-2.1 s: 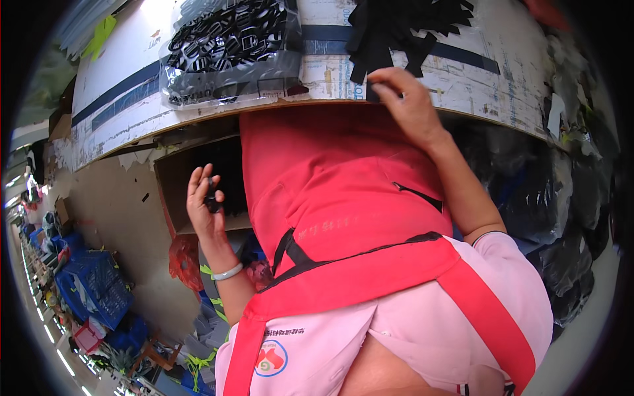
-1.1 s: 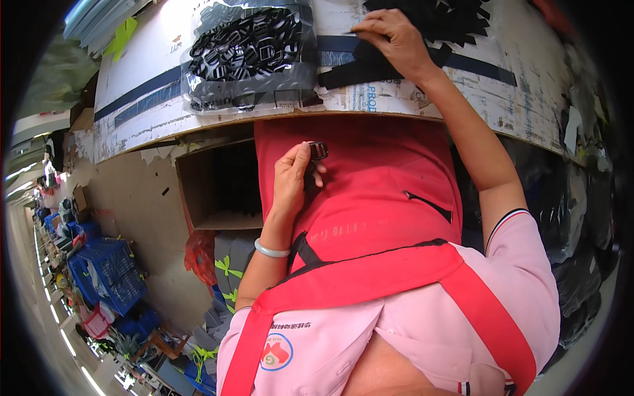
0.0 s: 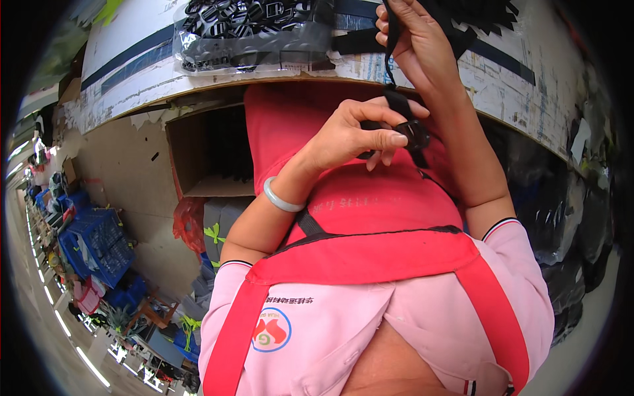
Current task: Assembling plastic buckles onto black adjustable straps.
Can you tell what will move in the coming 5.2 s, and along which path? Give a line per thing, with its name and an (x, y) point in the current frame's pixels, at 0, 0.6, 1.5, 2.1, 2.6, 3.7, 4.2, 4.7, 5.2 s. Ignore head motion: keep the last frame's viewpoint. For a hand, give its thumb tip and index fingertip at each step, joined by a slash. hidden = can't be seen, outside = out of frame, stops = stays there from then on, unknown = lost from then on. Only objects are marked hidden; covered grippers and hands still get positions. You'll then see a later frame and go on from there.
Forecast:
black webbing strap: (391, 42) (406, 109) (378, 117) (357, 108) (339, 101) (363, 78) hidden hidden hidden
black webbing strap: (404, 114) (404, 114) (404, 114) (404, 114) (404, 114) (404, 114) (404, 114) (355, 113) (343, 106)
handful of black plastic buckles: (369, 137) (333, 109) (322, 115) (315, 115) (310, 115) (313, 121) (296, 139) (310, 129) hidden
black plastic buckle: (412, 134) (355, 76) (348, 98) (340, 88) (348, 98) (355, 102) hidden hidden hidden
left hand: (403, 140)/(410, 136) (354, 90)/(361, 89) (343, 109)/(342, 87) (334, 93)/(338, 86) (340, 110)/(339, 97) (336, 127)/(341, 118) (297, 110)/(302, 94) (326, 129)/(317, 90) (335, 128)/(337, 100)
right hand: outside (388, 73)/(381, 82) (363, 88)/(352, 93) (364, 103)/(369, 110) (361, 99)/(353, 88) (372, 61)/(376, 56) (353, 104)/(331, 91) (354, 107)/(352, 107) (340, 111)/(349, 119)

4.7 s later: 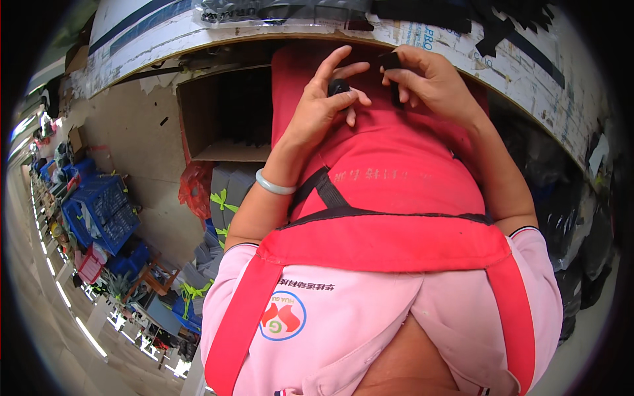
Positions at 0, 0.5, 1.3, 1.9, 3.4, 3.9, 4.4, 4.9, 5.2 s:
black webbing strap: (393, 77) (380, 69) (380, 83) (381, 94) (366, 91) (372, 99) (374, 90) hidden hidden
black webbing strap: (493, 37) (493, 37) (493, 37) (493, 37) (493, 37) (493, 37) (493, 37) (490, 41) (479, 54)
black plastic buckle: hidden (362, 76) (363, 71) (365, 63) (367, 72) (372, 92) (370, 96) hidden hidden
black plastic buckle: hidden hidden hidden hidden hidden hidden hidden (219, 134) (298, 84)
left hand: (356, 92)/(348, 52) (366, 92)/(369, 65) (362, 82)/(365, 71) (359, 75)/(359, 64) (360, 78)/(362, 67) (362, 95)/(366, 87) (355, 101)/(361, 94) (214, 119)/(213, 113) (301, 97)/(304, 68)
right hand: (390, 73)/(386, 73) (372, 76)/(382, 85) (374, 71)/(373, 80) (378, 61)/(371, 73) (382, 64)/(376, 72) (383, 72)/(379, 73) (380, 70)/(375, 70) (487, 50)/(492, 37) (473, 81)/(476, 61)

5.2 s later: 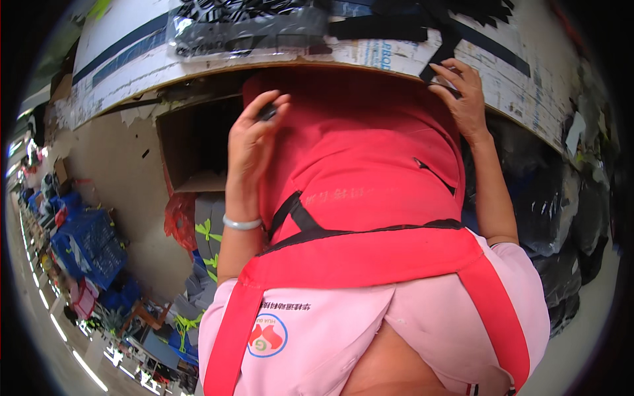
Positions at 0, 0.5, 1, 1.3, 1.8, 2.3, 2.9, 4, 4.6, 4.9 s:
black webbing strap: (438, 59) (372, 142) (367, 138) (369, 133) (359, 134) (338, 112) (330, 106) hidden hidden hidden
black plastic buckle: (267, 112) (316, 99) (325, 93) (329, 97) (323, 100) (326, 93) (329, 94) hidden hidden hidden
handful of black plastic buckles: hidden hidden hidden hidden hidden hidden hidden hidden outside (230, 1)
left hand: (271, 125)/(272, 96) (321, 104)/(330, 104) (329, 104)/(335, 103) (333, 108)/(335, 107) (314, 102)/(325, 92) (323, 97)/(323, 89) (328, 106)/(328, 93) (214, 103)/(205, 86) outside outside
right hand: (434, 87)/(435, 67) (349, 103)/(348, 109) (337, 101)/(338, 114) (339, 95)/(338, 106) (336, 101)/(333, 99) (344, 102)/(352, 109) (344, 91)/(339, 92) (345, 78)/(342, 73) stops

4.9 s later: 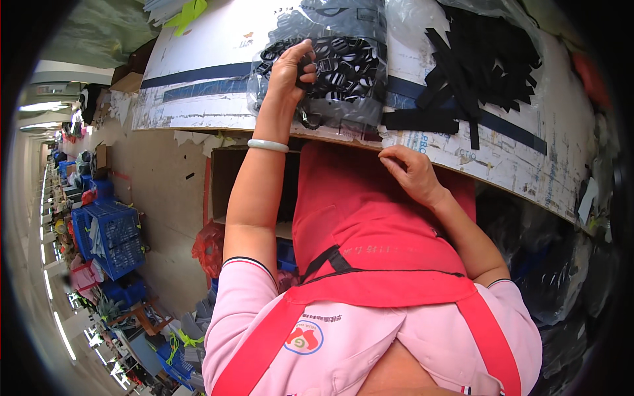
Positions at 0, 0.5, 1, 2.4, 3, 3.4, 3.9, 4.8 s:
black webbing strap: hidden hidden (412, 121) (409, 131) (407, 142) (414, 193) (407, 183) (393, 211)
handful of black plastic buckles: (305, 71) (359, 128) (364, 146) (377, 206) (364, 202) (366, 179) (360, 176) (355, 196)
black plastic buckle: hidden hidden hidden (397, 219) (385, 183) (384, 164) (381, 156) (375, 171)
left hand: (308, 42)/(310, 48) (351, 95)/(359, 99) (359, 126)/(368, 123) (393, 217)/(391, 215) (378, 179)/(382, 190) (383, 167)/(388, 168) (379, 166)/(379, 159) (363, 168)/(371, 172)
right hand: (386, 162)/(385, 155) (375, 157)/(376, 146) (372, 169)/(375, 159) (412, 141)/(413, 127) (408, 153)/(411, 142) (405, 161)/(403, 167) (400, 160)/(397, 171) (382, 179)/(378, 173)

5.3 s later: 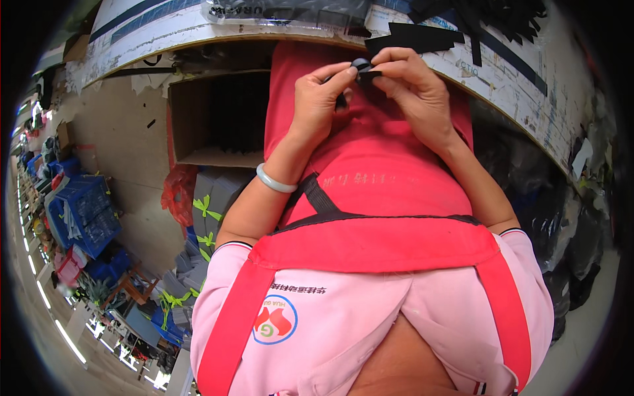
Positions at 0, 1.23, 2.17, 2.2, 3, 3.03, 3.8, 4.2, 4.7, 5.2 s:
black webbing strap: hidden hidden (397, 47) (397, 47) (391, 51) (392, 51) (398, 121) (396, 107) (389, 102) (369, 71)
handful of black plastic buckles: (341, 100) (334, 108) (318, 139) (315, 134) (334, 116) (334, 116) (334, 90) (334, 95) (336, 105) (339, 107)
black plastic buckle: (362, 66) (375, 102) hidden hidden hidden hidden hidden hidden hidden hidden
black plastic buckle: hidden hidden (331, 101) (335, 96) (347, 85) (349, 87) (364, 75) (362, 71) (361, 74) (357, 74)
left hand: (351, 70)/(358, 66) (365, 105)/(373, 94) (345, 119)/(341, 78) (336, 110)/(340, 82) (343, 83)/(350, 92) (344, 83)/(352, 92) (359, 84)/(356, 80) (357, 87)/(355, 78) (348, 76)/(357, 82) (353, 76)/(357, 76)
right hand: (379, 77)/(375, 70) (385, 65)/(378, 70) (341, 104)/(337, 100) (345, 101)/(340, 97) (393, 65)/(391, 47) (396, 62)/(393, 45) (381, 88)/(382, 100) (378, 74)/(375, 86) (374, 81)/(371, 74) (380, 74)/(381, 70)

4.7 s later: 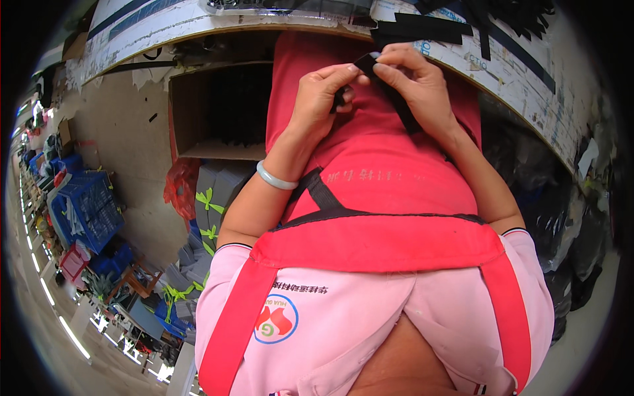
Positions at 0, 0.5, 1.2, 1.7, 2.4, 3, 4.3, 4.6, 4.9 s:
black webbing strap: (394, 95) (374, 62) (365, 94) (371, 97) hidden hidden hidden hidden hidden
black webbing strap: hidden hidden (407, 33) (407, 33) (398, 33) (355, 101) (376, 85) (376, 106) (374, 104)
handful of black plastic buckles: (339, 98) (343, 99) (326, 91) (326, 101) (282, 99) (314, 109) (333, 100) (326, 95) (331, 107)
black plastic buckle: (365, 65) (361, 66) (366, 74) (367, 91) hidden hidden hidden hidden hidden
black plastic buckle: hidden hidden hidden hidden hidden (333, 81) (354, 74) (345, 83) (342, 75)
left hand: (352, 68)/(360, 74) (356, 67)/(361, 68) (358, 82)/(362, 74) (354, 98)/(361, 91) (283, 84)/(283, 68) (319, 72)/(333, 87) (351, 85)/(349, 78) (346, 92)/(349, 77) (330, 73)/(343, 65)
right hand: (379, 73)/(375, 65) (385, 65)/(386, 61) (382, 68)/(378, 80) (374, 72)/(377, 68) (408, 21)/(409, 13) (361, 92)/(345, 75) (365, 55)/(362, 52) (357, 77)/(352, 71) (355, 79)/(351, 73)

